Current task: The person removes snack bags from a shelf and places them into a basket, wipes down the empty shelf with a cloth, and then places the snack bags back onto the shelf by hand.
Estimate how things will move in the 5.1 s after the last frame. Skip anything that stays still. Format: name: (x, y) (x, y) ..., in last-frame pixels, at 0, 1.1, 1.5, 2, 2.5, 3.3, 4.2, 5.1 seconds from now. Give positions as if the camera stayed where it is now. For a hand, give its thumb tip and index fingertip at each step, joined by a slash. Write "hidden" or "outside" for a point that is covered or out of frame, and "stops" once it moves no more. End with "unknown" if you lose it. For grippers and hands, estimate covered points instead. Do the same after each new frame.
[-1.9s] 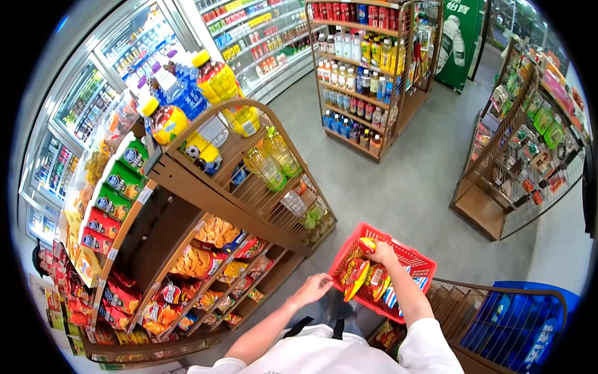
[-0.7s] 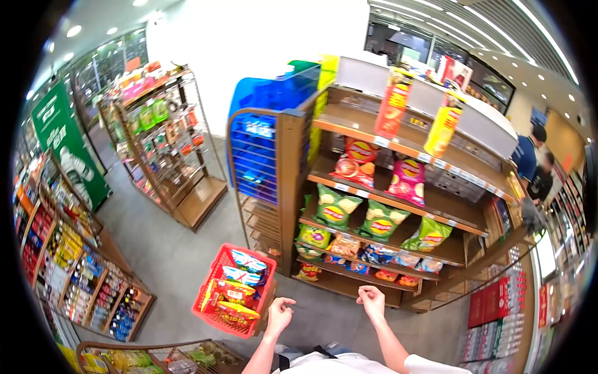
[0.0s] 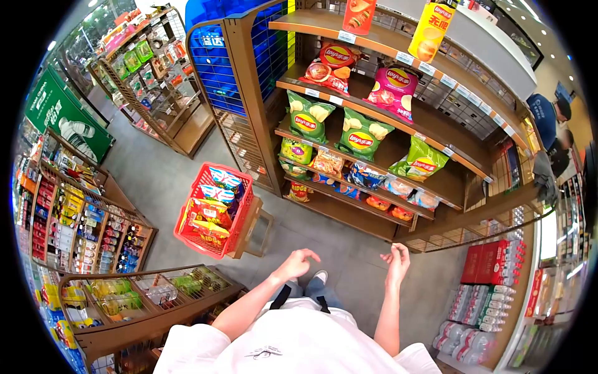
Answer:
red and yellow Ridge chip bag: (299, 192) (299, 192) (299, 190) (300, 189) (301, 203) (292, 215) (275, 222) (194, 151)
left hand: (304, 265)/(318, 260) (297, 220)/(291, 221) (296, 201)/(290, 187) (298, 200)/(292, 190) (297, 212)/(295, 208) (293, 224)/(286, 219) (263, 223)/(264, 223) (213, 183)/(207, 185)
right hand: (392, 246)/(392, 245) (306, 212)/(309, 208) (297, 200)/(304, 189) (300, 199)/(307, 190) (300, 212)/(305, 209) (296, 212)/(294, 202) (282, 208)/(276, 204) (197, 140)/(188, 136)

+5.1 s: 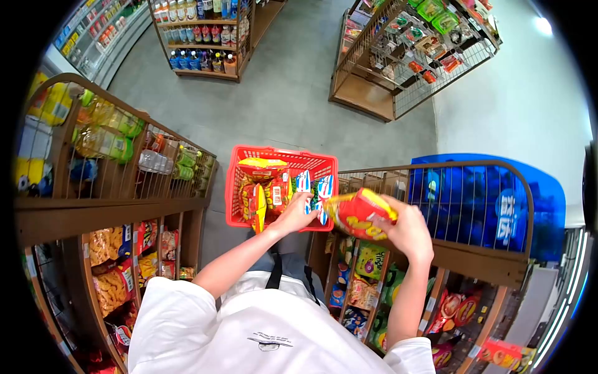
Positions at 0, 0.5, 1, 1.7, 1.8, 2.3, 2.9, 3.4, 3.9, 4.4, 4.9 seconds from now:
red and yellow Ridge chip bag: (360, 214) (317, 148) (302, 160) (298, 169) (304, 169) stops
blue and white striped snack bag: (300, 187) (302, 193) (301, 198) (300, 194) (301, 195) stops
left hand: (318, 212)/(311, 196) (309, 210)/(306, 183) (307, 214)/(303, 191) (305, 217)/(305, 194) (305, 217)/(305, 193) (324, 235)/(326, 226) (295, 328)/(293, 323) (294, 336)/(293, 330) (259, 318)/(259, 315) (279, 267)/(278, 264) (331, 243)/(336, 235)
right hand: (377, 220)/(381, 196) (332, 145)/(322, 128) (311, 158)/(304, 143) (311, 180)/(309, 163) (322, 174)/(324, 163) (361, 280)/(361, 276) (322, 359)/(324, 356) (294, 363)/(297, 362) (281, 346)/(283, 344) (297, 272)/(295, 268) (329, 255)/(335, 254)

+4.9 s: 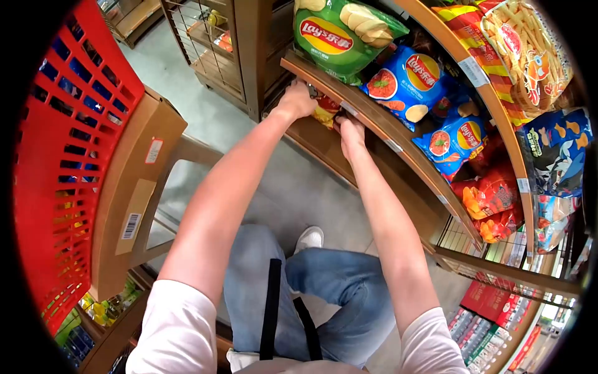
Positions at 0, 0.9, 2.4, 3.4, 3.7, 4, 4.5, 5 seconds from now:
red and yellow Ridge chip bag: (325, 108) (308, 125) hidden hidden hidden hidden hidden hidden
left hand: (311, 98)/(301, 80) (308, 130)/(289, 110) unknown
right hand: (336, 115)/(342, 104) (346, 111)/(341, 117) unknown

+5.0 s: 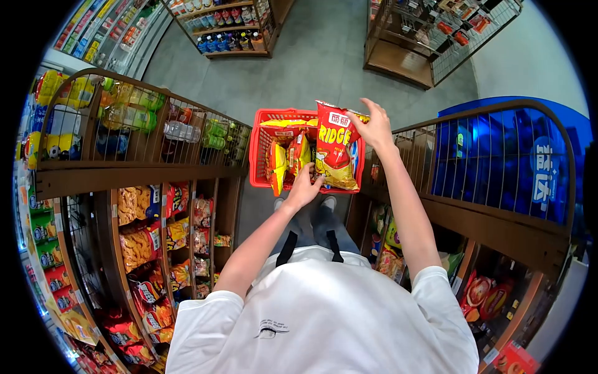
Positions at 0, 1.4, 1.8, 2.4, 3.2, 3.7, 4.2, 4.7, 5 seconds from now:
left hand: (323, 178)/(312, 164) (284, 300)/(276, 298) (297, 302)/(283, 292) (353, 293)/(345, 294) (341, 232)/(339, 236) (335, 221)/(333, 221) (356, 214)/(355, 213) (376, 210)/(381, 207) (373, 216)/(378, 212)
right hand: (349, 113)/(364, 99) (303, 355)/(306, 353) (295, 358)/(297, 356) (331, 348)/(334, 344) (327, 264)/(325, 264) (342, 251)/(346, 253) (353, 238)/(361, 242) (374, 225)/(378, 225) (373, 224)/(376, 225)

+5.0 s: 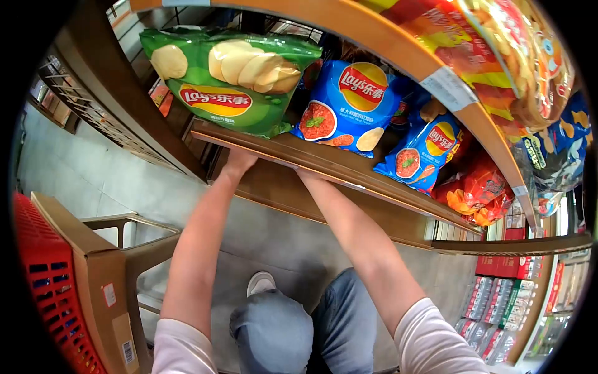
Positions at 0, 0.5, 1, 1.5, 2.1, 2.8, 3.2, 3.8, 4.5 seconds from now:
red and yellow Ridge chip bag: hidden (283, 201) (264, 243) (170, 328) hidden hidden hidden hidden hidden
left hand: (263, 142)/(256, 129) (248, 190)/(252, 205) (263, 251)/(245, 227) (214, 367)/(171, 291) unknown
right hand: (283, 144)/(287, 138) (298, 197)/(301, 182) (277, 267)/(267, 242) outside/(196, 283) unknown

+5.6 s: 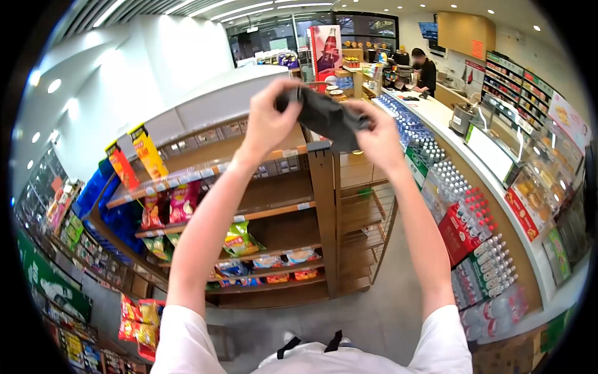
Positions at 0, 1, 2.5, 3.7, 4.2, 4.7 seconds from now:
dark gray cloth: (326, 116) (228, 304) (205, 307) (263, 296) (245, 296) (229, 294)
left hand: (295, 99)/(302, 88) (195, 297)/(200, 290) (190, 316)/(192, 318) (237, 313)/(231, 303) (233, 316)/(231, 306) (232, 314)/(227, 305)
right hand: (353, 125)/(345, 106) (227, 294)/(225, 291) (193, 313)/(193, 313) (255, 297)/(255, 296) (239, 302)/(241, 296) (228, 301)/(223, 294)

